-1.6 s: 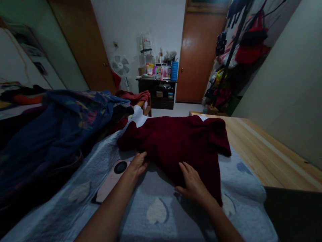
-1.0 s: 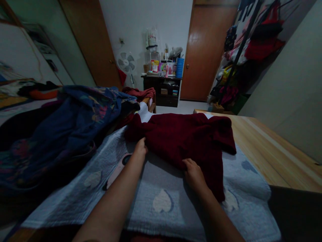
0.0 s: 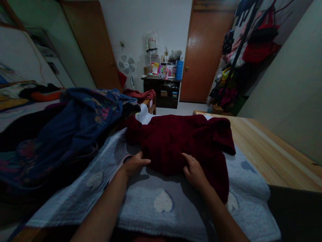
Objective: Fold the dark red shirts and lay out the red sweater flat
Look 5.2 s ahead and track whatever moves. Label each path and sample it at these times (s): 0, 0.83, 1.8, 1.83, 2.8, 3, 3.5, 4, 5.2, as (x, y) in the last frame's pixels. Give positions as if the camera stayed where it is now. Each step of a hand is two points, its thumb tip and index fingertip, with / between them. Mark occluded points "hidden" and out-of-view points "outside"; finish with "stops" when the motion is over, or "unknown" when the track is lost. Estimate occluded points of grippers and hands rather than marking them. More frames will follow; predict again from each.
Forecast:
dark red sweater: (181, 144) (175, 150) (176, 154) (176, 154) (179, 147) stops
left hand: (150, 160)/(151, 145) (139, 148)/(138, 143) (130, 165)/(128, 149) (133, 166)/(131, 149) (176, 166)/(179, 158) (171, 155)/(175, 149) (178, 188)/(180, 176) (179, 176)/(186, 172) (178, 177)/(179, 180)
right hand: (186, 167)/(181, 154) (179, 176)/(179, 162) (200, 191)/(195, 174) (202, 190)/(196, 174) (234, 188)/(233, 172) (233, 190)/(229, 173) (234, 179)/(233, 193) (235, 179)/(229, 173) (216, 197)/(223, 169)

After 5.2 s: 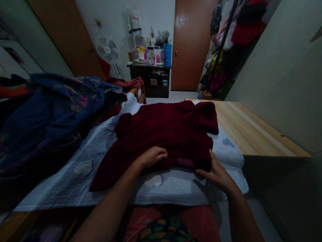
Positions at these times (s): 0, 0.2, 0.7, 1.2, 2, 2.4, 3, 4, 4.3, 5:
dark red sweater: (165, 132) (165, 132) (165, 131) (164, 133) (163, 137) (164, 139) (164, 141) (165, 143) stops
left hand: (166, 157)/(167, 160) (167, 167)/(168, 164) (156, 152)/(164, 145) (161, 154)/(165, 151) (168, 186)/(174, 166) (160, 190)/(168, 166) (157, 175)/(165, 172) (162, 171)/(167, 170) (159, 204)/(167, 183) (166, 177)/(168, 178)
right hand: (198, 169)/(206, 146) (198, 167)/(205, 145) (208, 151)/(211, 141) (188, 162)/(186, 150) (217, 163)/(215, 149) (217, 167)/(214, 148) (225, 170)/(219, 156) (188, 177)/(178, 170) (183, 203)/(176, 190) (175, 188)/(171, 187)

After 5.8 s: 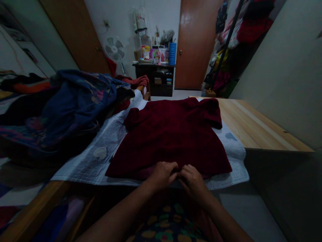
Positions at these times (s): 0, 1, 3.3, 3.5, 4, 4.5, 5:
dark red sweater: (171, 134) (172, 134) (166, 124) (167, 125) (167, 127) stops
left hand: (176, 175)/(177, 174) (155, 150)/(160, 142) (146, 91)/(145, 88) (148, 92)/(147, 89) (161, 111)/(158, 108) (155, 114)/(149, 111) (150, 122)/(149, 118)
right hand: (181, 179)/(178, 180) (190, 167)/(183, 167) (189, 90)/(190, 88) (189, 93)/(191, 91) (174, 109)/(176, 107) (177, 112)/(179, 109) (177, 120)/(178, 116)

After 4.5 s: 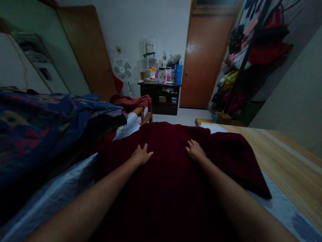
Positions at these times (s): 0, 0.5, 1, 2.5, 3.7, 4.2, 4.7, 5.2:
dark red sweater: (170, 175) (168, 183) (168, 194) (171, 218) (171, 225) (170, 228) (170, 228) (170, 224)
left hand: (152, 151)/(146, 144) (143, 168)/(143, 158) (133, 211)/(139, 190) outside outside outside outside outside
right hand: (186, 147)/(188, 141) (186, 166)/(188, 157) (187, 209)/(188, 189) outside outside outside outside outside

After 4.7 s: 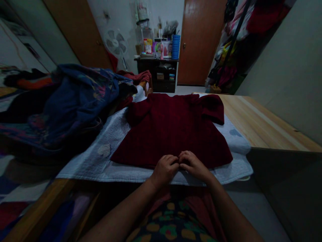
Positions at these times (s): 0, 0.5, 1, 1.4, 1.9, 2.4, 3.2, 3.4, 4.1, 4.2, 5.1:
left hand: (180, 168)/(180, 166) (176, 166)/(180, 162) (174, 165)/(176, 164) (171, 173)/(174, 158) (172, 164)/(176, 161) (176, 160)/(180, 159) (175, 169)/(182, 160) (177, 173)/(183, 160) (131, 133)/(131, 130) (135, 133)/(134, 132) (141, 121)/(128, 111)
right hand: (181, 165)/(180, 164) (183, 164)/(179, 163) (180, 171)/(177, 162) (182, 166)/(175, 162) (207, 134)/(211, 128) (212, 127)/(213, 129) (196, 133)/(198, 123) (173, 136)/(174, 128) (170, 138)/(172, 129) (170, 138)/(171, 129) (169, 125)/(171, 125)

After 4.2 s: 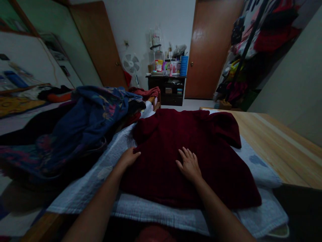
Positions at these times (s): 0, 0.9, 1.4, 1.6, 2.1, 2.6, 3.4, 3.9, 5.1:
left hand: (139, 152)/(139, 150) (147, 140)/(135, 128) unknown
right hand: (177, 161)/(179, 150) (176, 146)/(178, 144) (170, 144)/(173, 138) (171, 144)/(173, 138) (172, 144)/(175, 136) (173, 144)/(172, 137) (173, 144)/(172, 140) stops

